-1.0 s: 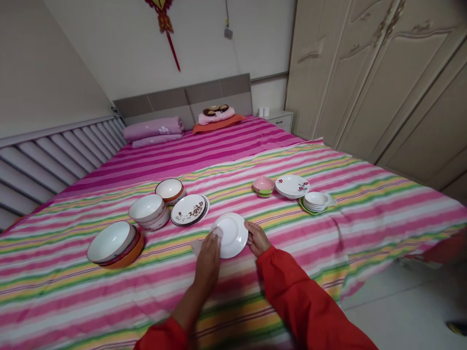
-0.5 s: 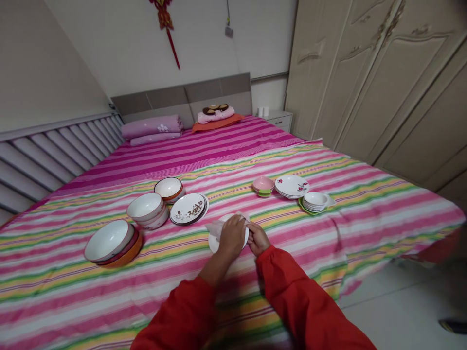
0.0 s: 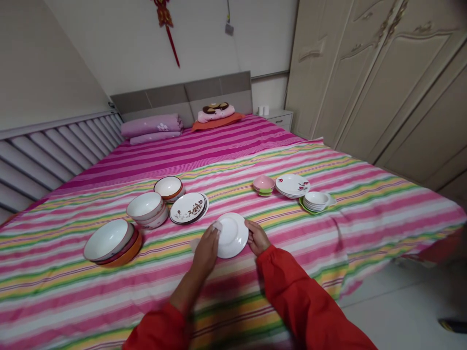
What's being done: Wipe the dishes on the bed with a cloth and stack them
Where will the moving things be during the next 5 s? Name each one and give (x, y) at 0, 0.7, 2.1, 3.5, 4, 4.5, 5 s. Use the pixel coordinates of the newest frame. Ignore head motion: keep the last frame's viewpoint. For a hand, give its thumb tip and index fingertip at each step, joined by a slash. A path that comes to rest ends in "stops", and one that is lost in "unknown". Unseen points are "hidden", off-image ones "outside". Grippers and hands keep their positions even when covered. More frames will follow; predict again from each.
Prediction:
white wiping cloth: (215, 228) (219, 240) (204, 254) (202, 246) stops
dark-rimmed white plate with faint floral sprigs: (231, 235) (228, 230) (215, 223) (274, 214) (278, 214) stops
left hand: (217, 236)/(220, 226) (240, 249)/(246, 242) (206, 224)/(208, 222) (199, 234)/(201, 234) stops
right hand: (244, 220)/(247, 226) (244, 220)/(246, 225) (240, 223)/(239, 223) (286, 218)/(290, 227) (261, 215)/(264, 224) (195, 210)/(199, 217) (202, 211)/(205, 210)

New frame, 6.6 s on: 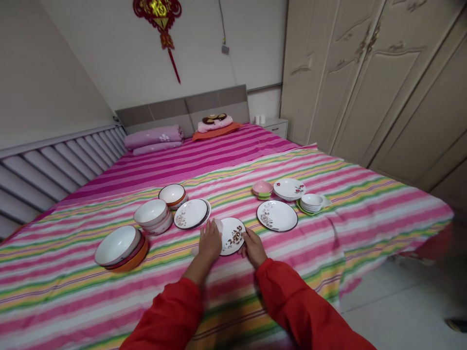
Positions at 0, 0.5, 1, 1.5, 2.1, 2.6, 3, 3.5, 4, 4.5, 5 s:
white wiping cloth: (217, 227) (238, 230) (217, 237) (239, 228) (228, 244) (222, 223) (222, 246) (211, 255) (218, 223) (215, 248) (218, 224)
left hand: (219, 234)/(218, 225) (242, 236)/(241, 225) (218, 244)/(217, 233) (240, 230)/(237, 221) (231, 253)/(232, 240) (226, 228)/(224, 219) (229, 256)/(225, 239) (215, 223)/(215, 222) (222, 222)/(222, 219) (242, 243)/(246, 231) (218, 228)/(220, 223)
right hand: (241, 231)/(237, 229) (242, 229)/(238, 228) (241, 230)/(237, 230) (242, 229)/(238, 231) (241, 231)/(238, 230) (241, 230)/(237, 231) (241, 230)/(240, 223) (243, 228)/(240, 231) (243, 231)/(246, 237) stops

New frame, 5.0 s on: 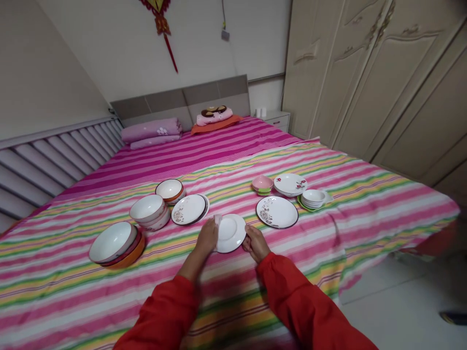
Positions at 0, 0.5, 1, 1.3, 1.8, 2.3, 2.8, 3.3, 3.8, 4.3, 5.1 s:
white wiping cloth: (217, 220) (214, 251) (217, 218) (239, 216) (217, 236) (242, 218) (216, 235) (241, 231) (211, 233) (207, 255) (193, 240)
dark-rimmed white plate with bold brown flowers: (229, 233) (226, 232) (229, 234) (229, 234) (228, 234) (229, 232) (229, 234) (228, 232) (221, 219) (221, 233) (223, 240)
left hand: (216, 224)/(219, 219) (241, 239)/(246, 225) (216, 223)/(219, 218) (238, 220)/(241, 212) (215, 243)/(218, 230) (239, 222)/(244, 213) (213, 239)/(217, 227) (247, 238)/(244, 220) (212, 221)/(212, 213) (212, 228)/(211, 228) (192, 234)/(195, 240)
right hand: (245, 223)/(245, 232) (243, 226)/(244, 232) (245, 223)/(246, 231) (246, 223)/(246, 231) (244, 224)/(245, 232) (246, 223)/(246, 231) (244, 224)/(245, 232) (245, 223)/(245, 230) (241, 226)/(239, 227) (237, 227)/(244, 227) (238, 234)/(244, 240)

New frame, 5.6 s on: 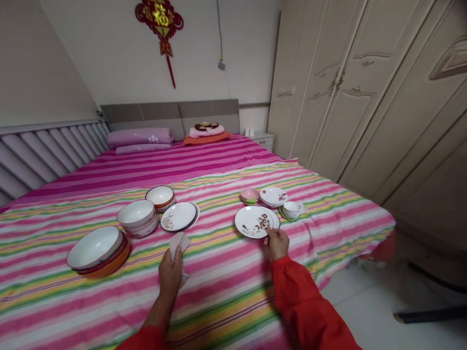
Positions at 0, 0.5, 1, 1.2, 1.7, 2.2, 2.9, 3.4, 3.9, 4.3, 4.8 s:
white wiping cloth: (180, 248) (180, 247) (180, 248) (180, 247) (180, 247) (180, 248) (176, 248) (212, 231) (198, 245) (222, 237) (199, 242)
dark-rimmed white plate with faint floral sprigs: (179, 217) (179, 217) (179, 217) (179, 217) (180, 217) (186, 221) (209, 243) stops
left hand: (181, 248)/(181, 253) (180, 248)/(181, 252) (179, 249)/(182, 250) (179, 250)/(182, 251) (180, 251)/(182, 248) (178, 251)/(180, 248) (171, 249)/(171, 239) (217, 237)/(217, 229) (198, 257)/(202, 246) (223, 241)/(225, 232) (197, 252)/(202, 241)
right hand: (266, 222)/(271, 232) (271, 221)/(275, 231) (275, 221)/(282, 233) (231, 219)/(240, 230) (188, 219)/(196, 223) (196, 220)/(201, 220) (224, 241)/(222, 236) (224, 235)/(221, 236) (225, 235)/(222, 238) (226, 234)/(226, 242) (225, 236)/(223, 239)

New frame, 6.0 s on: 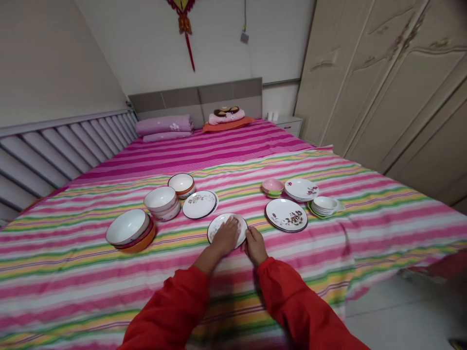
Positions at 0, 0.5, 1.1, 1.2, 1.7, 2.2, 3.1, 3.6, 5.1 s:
white wiping cloth: (237, 226) (233, 238) (206, 239) (207, 226) (246, 223) (209, 236) (230, 244) (232, 217) (199, 242)
dark-rimmed white plate with faint floral sprigs: (227, 231) (226, 231) (229, 230) (229, 231) (229, 234) (230, 235) (229, 234) (233, 233) (279, 217)
left hand: (240, 230)/(240, 222) (226, 248)/(235, 237) (212, 221)/(212, 221) (213, 222)/(214, 224) (247, 229)/(251, 219) (212, 250)/(213, 236) (223, 261)/(232, 249) (233, 222)/(235, 213) (195, 242)/(197, 237)
right hand: (244, 228)/(244, 233) (245, 226)/(242, 227) (248, 229)/(248, 229) (248, 229)/(248, 230) (247, 228)/(251, 233) (247, 227)/(249, 233) (247, 229)/(250, 235) (248, 225)/(251, 233) (296, 235)/(283, 229)

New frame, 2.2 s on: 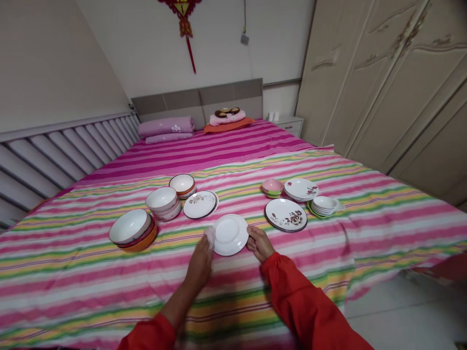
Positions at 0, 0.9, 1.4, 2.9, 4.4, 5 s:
white wiping cloth: (209, 235) (230, 244) (232, 217) (200, 241) stops
dark-rimmed white plate with faint floral sprigs: (230, 234) (229, 233) (233, 233) (278, 217) (287, 213) (287, 213)
left hand: (212, 249)/(213, 235) (223, 260)/(232, 249) (233, 222)/(235, 213) (196, 241)/(197, 237) stops
right hand: (247, 227)/(249, 232) (246, 228)/(249, 234) (248, 225)/(251, 232) (295, 234)/(282, 228) (216, 208)/(221, 217) (212, 210)/(211, 210)

